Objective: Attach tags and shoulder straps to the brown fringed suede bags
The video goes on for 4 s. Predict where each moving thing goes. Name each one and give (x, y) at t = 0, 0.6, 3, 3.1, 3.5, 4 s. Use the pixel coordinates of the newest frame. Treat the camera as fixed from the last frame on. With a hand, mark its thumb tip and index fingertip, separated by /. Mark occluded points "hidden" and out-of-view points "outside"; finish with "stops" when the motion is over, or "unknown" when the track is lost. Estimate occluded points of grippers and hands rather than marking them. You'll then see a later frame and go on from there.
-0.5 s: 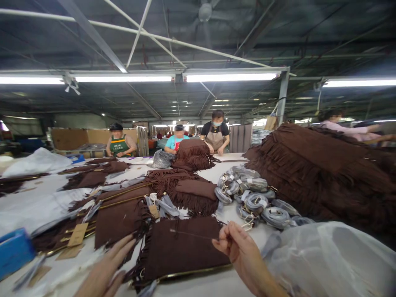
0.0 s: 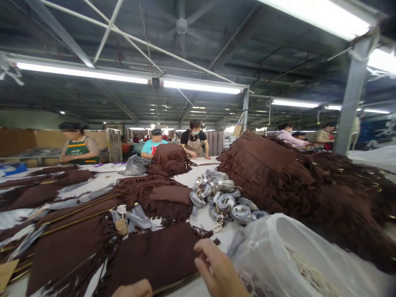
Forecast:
brown fringed suede bag: (158, 257) (164, 254) (154, 247) stops
right hand: (193, 259)/(191, 255) (188, 245)/(187, 253) (194, 247)/(191, 254) (194, 246)/(191, 253) (192, 245)/(189, 251) (192, 244)/(188, 248)

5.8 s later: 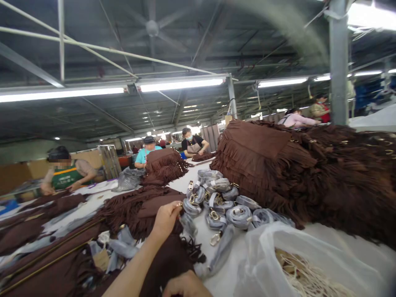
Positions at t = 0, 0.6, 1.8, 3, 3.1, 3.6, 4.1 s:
coiled plastic-wrapped shoulder strap: (191, 207) (160, 257) (164, 265) (164, 267) stops
thin plastic loop fastener: hidden (160, 270) (165, 287) hidden hidden hidden hidden
left hand: (181, 208)/(185, 212) (155, 255)/(160, 255) (154, 258)/(158, 275) (169, 276)/(163, 296) (169, 281)/outside (167, 286)/outside (169, 280)/outside

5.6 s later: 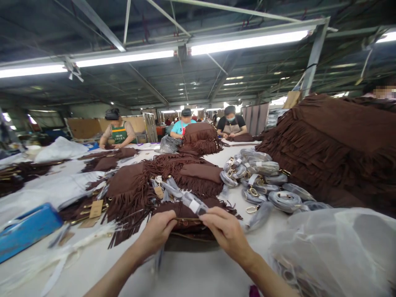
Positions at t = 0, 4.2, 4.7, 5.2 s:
brown fringed suede bag: (189, 221) hidden (113, 151) (113, 151)
brown fringed suede bag: (129, 186) (129, 186) (123, 186) (195, 213)

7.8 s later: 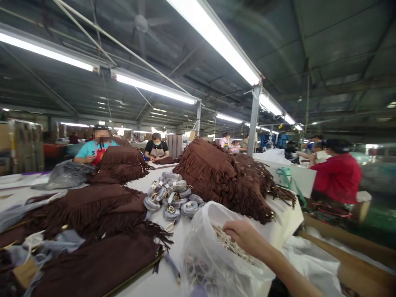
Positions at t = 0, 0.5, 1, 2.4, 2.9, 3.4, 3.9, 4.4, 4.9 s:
brown fringed suede bag: (99, 264) (99, 264) (99, 264) (99, 264) (99, 264) (114, 272) (113, 268) (120, 260) (116, 264)
right hand: (230, 229)/(226, 237) (228, 231)/(222, 231) (241, 208)/(243, 214) outside outside outside (81, 293)/outside (83, 286)/outside outside

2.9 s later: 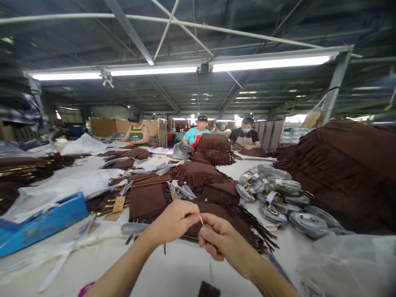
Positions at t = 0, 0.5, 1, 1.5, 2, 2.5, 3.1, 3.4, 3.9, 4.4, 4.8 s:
brown fringed suede bag: (223, 223) (219, 227) (221, 224) (225, 222) (224, 223) (220, 224) (218, 225) (215, 223) (213, 224) (214, 223) (215, 220)
brown paper hang tag with string: (209, 290) (205, 268) (203, 256) (207, 251) (206, 250) (206, 245) (199, 244) (196, 243) (190, 242) stops
left hand: (195, 217)/(192, 229) (171, 227)/(172, 230) (164, 227)/(175, 220) (175, 219)/(179, 223) (175, 227)/(180, 227) (169, 226)/(176, 223) (168, 225)/(174, 223) (167, 219)/(173, 221) (164, 213)/(169, 214) (168, 218)/(177, 216) (171, 215)/(177, 213)
right hand: (199, 230)/(196, 227) (194, 244)/(192, 248) (203, 225)/(196, 230) (204, 221)/(199, 227) (197, 222)/(197, 230) (190, 216)/(192, 223) (185, 220)/(188, 226) (182, 217)/(184, 222) (177, 216)/(178, 223) (179, 210)/(181, 216) (178, 208)/(181, 213)

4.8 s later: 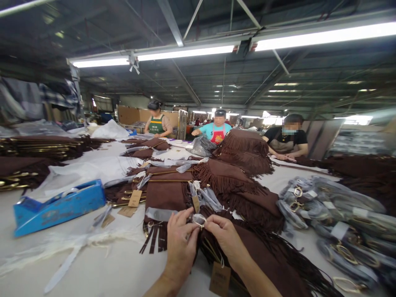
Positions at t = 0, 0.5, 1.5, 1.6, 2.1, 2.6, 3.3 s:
brown paper hang tag with string: (220, 279) (221, 279) (200, 258) (203, 256) (203, 262) (213, 265) (200, 226)
left hand: (194, 228)/(201, 228) (188, 226)/(193, 231) (187, 219)/(189, 224) (191, 225)/(192, 229) (196, 226)/(195, 238) (192, 225)/(189, 234) (188, 235)/(191, 238)
right hand: (205, 224)/(208, 232) (204, 225)/(204, 230) (196, 226)/(196, 235) (197, 224)/(198, 232) (198, 223)/(199, 233) (198, 227)/(201, 231) (201, 227)/(196, 231)

